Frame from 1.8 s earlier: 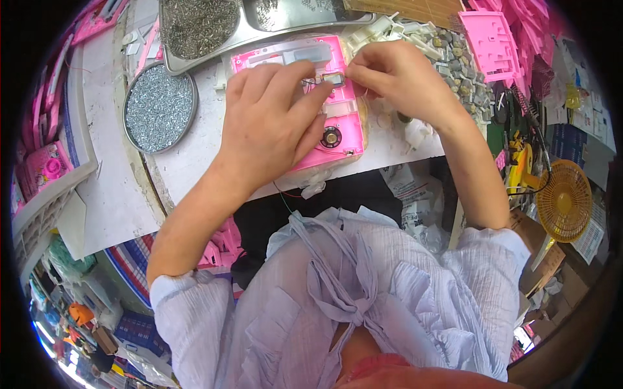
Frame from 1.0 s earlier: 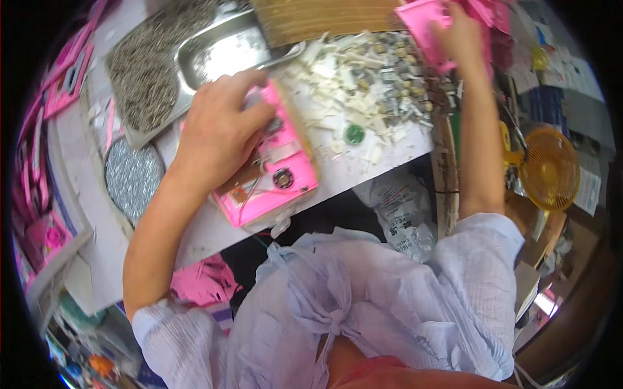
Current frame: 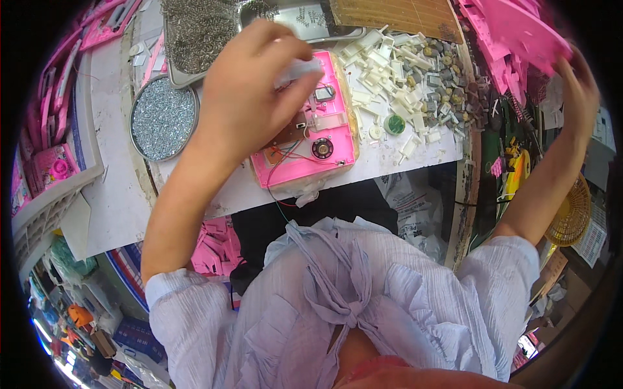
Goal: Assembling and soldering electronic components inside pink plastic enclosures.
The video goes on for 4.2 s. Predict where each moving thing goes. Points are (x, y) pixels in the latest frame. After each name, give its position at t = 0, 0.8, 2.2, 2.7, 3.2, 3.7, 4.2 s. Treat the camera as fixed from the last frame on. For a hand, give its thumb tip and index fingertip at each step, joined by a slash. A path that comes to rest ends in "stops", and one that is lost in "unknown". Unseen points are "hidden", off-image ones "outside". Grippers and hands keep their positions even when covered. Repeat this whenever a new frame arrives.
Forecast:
pink plastic back cover: (521, 34) (309, 114) (293, 117) stops
left hand: (312, 73)/(305, 50) (291, 159)/(246, 99) (169, 121)/(166, 121) (148, 119)/(147, 118) (219, 111)/(218, 111) (244, 96)/(238, 95) (290, 126)/(285, 123)

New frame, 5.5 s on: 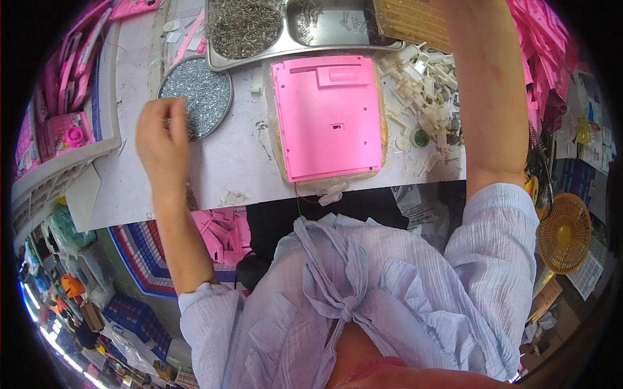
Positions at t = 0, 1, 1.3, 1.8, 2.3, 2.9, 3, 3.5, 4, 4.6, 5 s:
gray electric screwdriver: hidden (489, 127) (522, 168) (507, 206) (514, 208) (500, 124) (495, 119) (460, 14) (498, 86) (424, 39) outside
left hand: (180, 101)/(177, 105) (203, 100)/(192, 91) (186, 90)/(181, 91) (167, 88)/(163, 87) (317, 144)/(312, 137) (320, 150)/(314, 142) (321, 150)/(315, 142) (322, 152)/(315, 144) (318, 157)/(308, 147) (265, 150)/(254, 145) (255, 136)/(247, 134)

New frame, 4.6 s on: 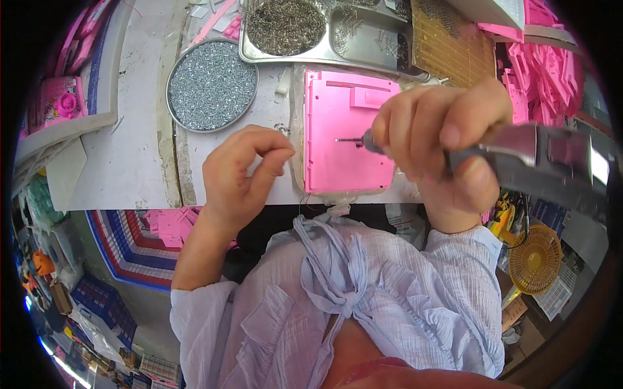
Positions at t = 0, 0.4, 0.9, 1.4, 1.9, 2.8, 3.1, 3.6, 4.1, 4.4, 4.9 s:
gray electric screwdriver: (516, 160) (460, 35) (460, 53) (499, 137) (497, 251) (501, 256) (479, 265) (402, 199) (436, 295) (409, 296) (386, 290)
left hand: (292, 157)/(282, 151) (280, 139)/(272, 135) (291, 136)/(284, 128) (306, 148)/(305, 136) (318, 163)/(314, 148) (311, 174)/(302, 157) (288, 171)/(278, 150) (282, 179)/(270, 179) (313, 190)/(312, 179) (312, 198)/(312, 173) (301, 191)/(326, 159)
right hand: (480, 177)/(454, 126) (381, 24)/(364, 17) (354, 52)/(372, 60) (459, 146)/(425, 88) (438, 258)/(421, 173) (475, 282)/(454, 225) (454, 279)/(432, 218) (289, 190)/(303, 162) (414, 303)/(394, 236) (365, 280)/(363, 223) (303, 237)/(312, 222)

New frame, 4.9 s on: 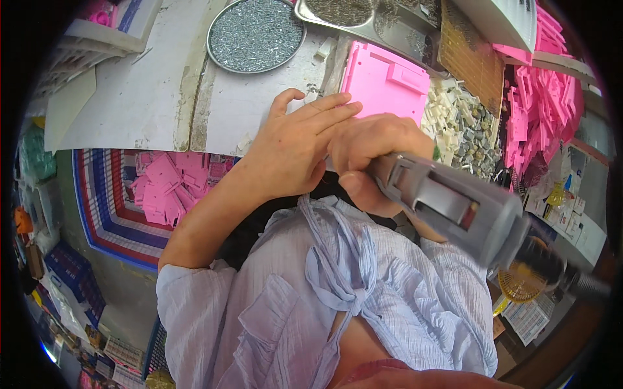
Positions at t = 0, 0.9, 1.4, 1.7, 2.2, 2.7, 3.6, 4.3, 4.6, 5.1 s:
pink enclosure with circuit board and speaker: hidden hidden (385, 102) (157, 208) hidden hidden hidden hidden hidden hidden
pink plastic back cover: (383, 95) (383, 95) (390, 98) (161, 202) hidden hidden hidden hidden hidden hidden
gray electric screwdriver: (448, 204) (543, 160) (556, 188) (563, 176) (561, 119) (558, 67) stops
pink enclosure with circuit board and loose wires: hidden hidden hidden hidden hidden outside (394, 116) (385, 105) stops
left hand: (319, 155)/(351, 123) (372, 137)/(390, 116) (382, 78)/(386, 48) (142, 211)/(140, 210) (139, 71)/(131, 60) outside (337, 174)/(351, 143) (335, 159)/(352, 131) (358, 149)/(368, 115) (379, 128)/(383, 99)
right hand: (338, 174)/(351, 157) (496, 133)/(493, 134) (560, 197)/(558, 177) (545, 162)/(539, 138) (532, 107)/(520, 77) (518, 97)/(555, 95) (409, 109)/(403, 109) (408, 106)/(406, 90) (395, 115)/(393, 104) (400, 113)/(401, 104)

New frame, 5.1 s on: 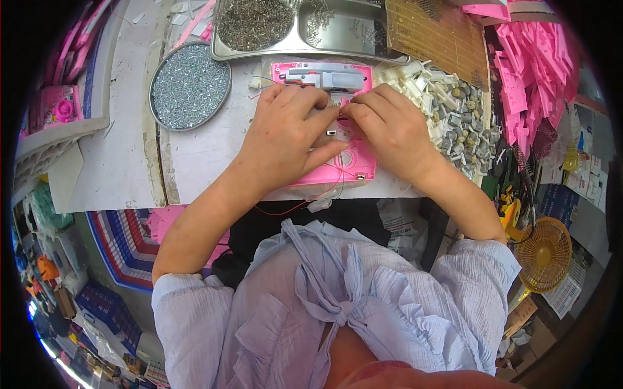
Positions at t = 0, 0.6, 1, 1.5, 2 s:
left hand: (336, 145)/(333, 113) (326, 142)/(327, 124) (321, 139)/(327, 122) (319, 138)/(325, 124) (330, 124)/(332, 103)
right hand: (357, 123)/(354, 113) (349, 113)/(345, 104) (359, 119)/(345, 103) (353, 117)/(352, 109) (354, 116)/(356, 98)

